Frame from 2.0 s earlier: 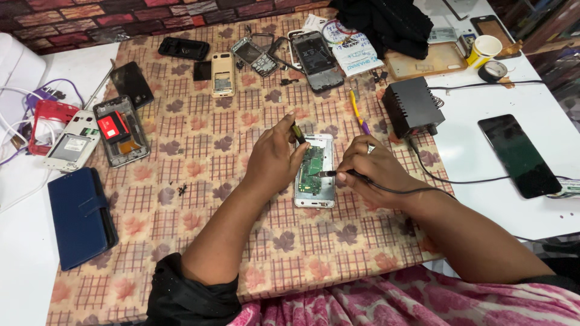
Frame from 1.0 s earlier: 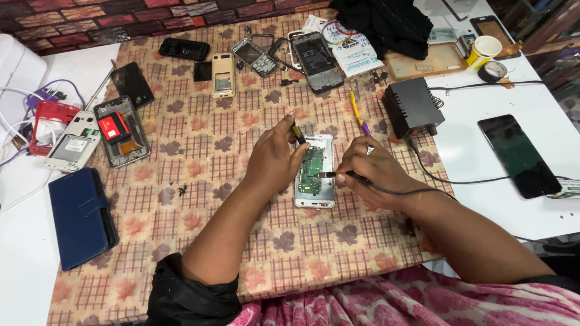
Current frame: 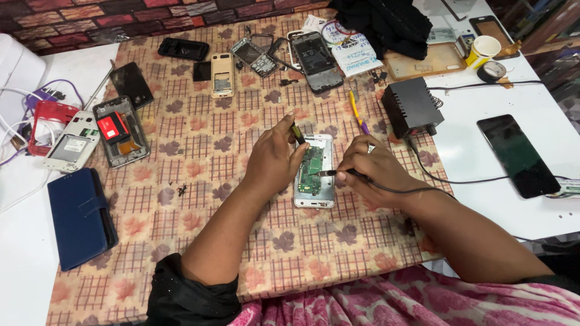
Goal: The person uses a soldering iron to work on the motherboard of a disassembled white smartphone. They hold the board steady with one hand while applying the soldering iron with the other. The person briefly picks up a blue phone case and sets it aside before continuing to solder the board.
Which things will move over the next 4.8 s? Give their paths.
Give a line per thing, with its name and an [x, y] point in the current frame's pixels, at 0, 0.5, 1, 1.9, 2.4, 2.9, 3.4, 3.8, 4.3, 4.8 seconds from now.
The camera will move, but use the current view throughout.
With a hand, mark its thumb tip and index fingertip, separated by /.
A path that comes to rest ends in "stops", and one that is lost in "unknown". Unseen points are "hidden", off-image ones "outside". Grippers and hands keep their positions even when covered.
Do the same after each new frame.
yellow and black screwdriver: [298, 134] [298, 135] [298, 134] [298, 134] [298, 134] [298, 134] [298, 134] [299, 135] [308, 145] [300, 137]
left hand: [306, 146]/[289, 116] [306, 147]/[288, 117] [306, 146]/[290, 116] [306, 146]/[289, 115] [306, 146]/[290, 115] [306, 146]/[290, 114] [307, 146]/[289, 115] [307, 147]/[289, 115] [315, 156]/[307, 126] [308, 151]/[292, 116]

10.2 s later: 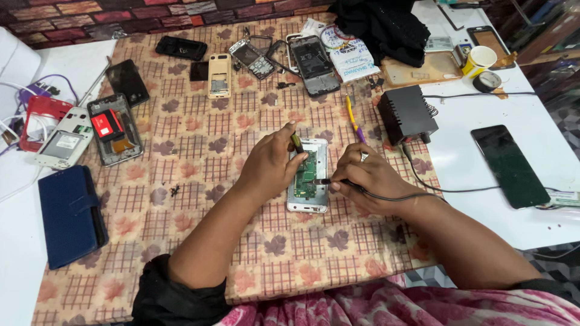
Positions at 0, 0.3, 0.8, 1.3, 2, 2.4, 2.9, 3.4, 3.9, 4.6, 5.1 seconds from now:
black corded soldering iron: [336, 182] [336, 182] [337, 181] [337, 181] [344, 183] [346, 185] [345, 185] [349, 185] [346, 185] [343, 183] [341, 189]
yellow and black screwdriver: [297, 144] [297, 143] [297, 144] [297, 144] [297, 142] [289, 137] [287, 135] [292, 137] [292, 139] stops
left hand: [305, 157]/[291, 125] [306, 157]/[292, 126] [304, 156]/[291, 124] [304, 155]/[289, 123] [304, 153]/[291, 119] [300, 152]/[279, 117] [299, 152]/[277, 116] [303, 154]/[281, 119] stops
right hand: [334, 186]/[337, 182] [332, 187]/[337, 181] [333, 191]/[336, 179] [335, 191]/[337, 181] [341, 192]/[346, 184] [349, 196]/[351, 187] [346, 192]/[346, 185] [347, 188]/[352, 184] [343, 192]/[350, 184] [341, 191]/[346, 183] [341, 197]/[341, 190]

